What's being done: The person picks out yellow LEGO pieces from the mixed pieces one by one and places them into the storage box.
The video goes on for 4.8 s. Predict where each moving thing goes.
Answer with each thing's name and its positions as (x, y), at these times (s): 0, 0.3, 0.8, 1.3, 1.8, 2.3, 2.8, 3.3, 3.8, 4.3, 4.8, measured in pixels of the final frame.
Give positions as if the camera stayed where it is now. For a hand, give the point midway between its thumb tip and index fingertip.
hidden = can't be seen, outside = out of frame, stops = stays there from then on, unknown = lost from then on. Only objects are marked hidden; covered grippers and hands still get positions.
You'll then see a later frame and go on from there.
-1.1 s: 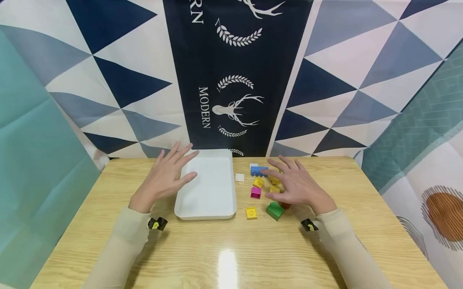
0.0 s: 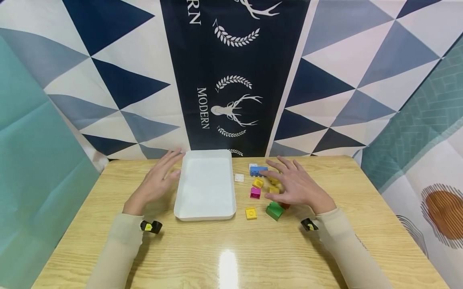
left hand: (189, 161) (182, 159) (183, 165) (187, 168) (188, 171) (189, 173) (191, 176) stops

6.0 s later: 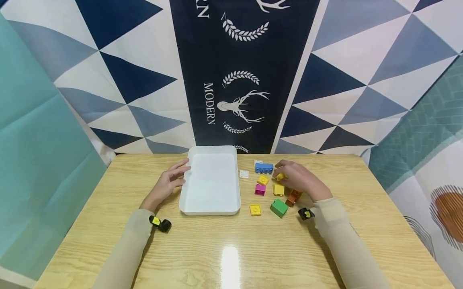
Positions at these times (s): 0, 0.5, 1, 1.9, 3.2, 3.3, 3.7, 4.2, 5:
yellow LEGO brick: (280, 177) (281, 177) (282, 178) (282, 178) (278, 160) (277, 159) (276, 160) stops
right hand: (284, 182) (284, 183) (284, 183) (284, 183) (284, 169) (284, 167) (282, 169) stops

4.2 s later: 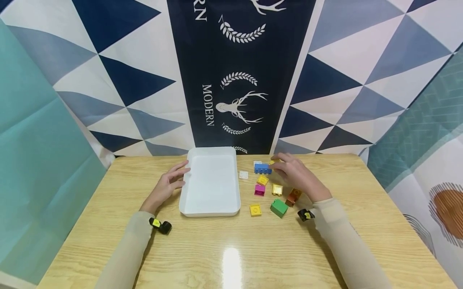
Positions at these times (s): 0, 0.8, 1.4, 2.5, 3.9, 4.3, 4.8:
yellow LEGO brick: (274, 162) (272, 160) (262, 163) (249, 168) (222, 173) (216, 172) (217, 177)
right hand: (279, 171) (278, 168) (269, 171) (257, 176) (227, 175) (221, 176) (222, 183)

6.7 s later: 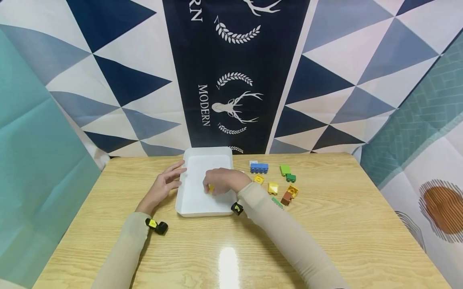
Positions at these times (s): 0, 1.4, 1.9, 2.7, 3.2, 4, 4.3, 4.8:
right hand: (218, 195) (227, 181) (236, 180) (253, 176) (260, 175) (261, 183) stops

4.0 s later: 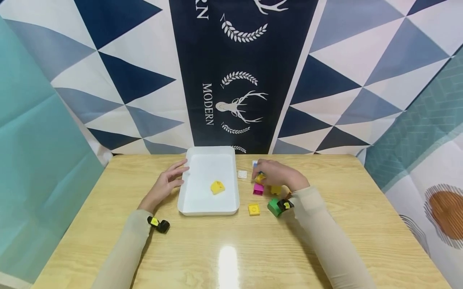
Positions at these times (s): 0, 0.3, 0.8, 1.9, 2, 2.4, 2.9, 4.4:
small yellow LEGO piece: (260, 179) (260, 179) (260, 179) (260, 181) (260, 181) (260, 180) (261, 175) (256, 159)
right hand: (263, 183) (264, 184) (264, 186) (266, 187) (266, 187) (266, 186) (266, 184) (258, 165)

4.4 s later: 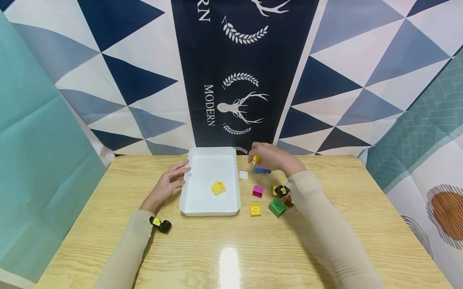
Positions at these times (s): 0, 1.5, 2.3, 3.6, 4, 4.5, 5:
small yellow LEGO piece: (257, 159) (238, 155) (225, 154) (221, 163) (221, 168) stops
right hand: (259, 166) (241, 163) (229, 162) (227, 172) (228, 176) stops

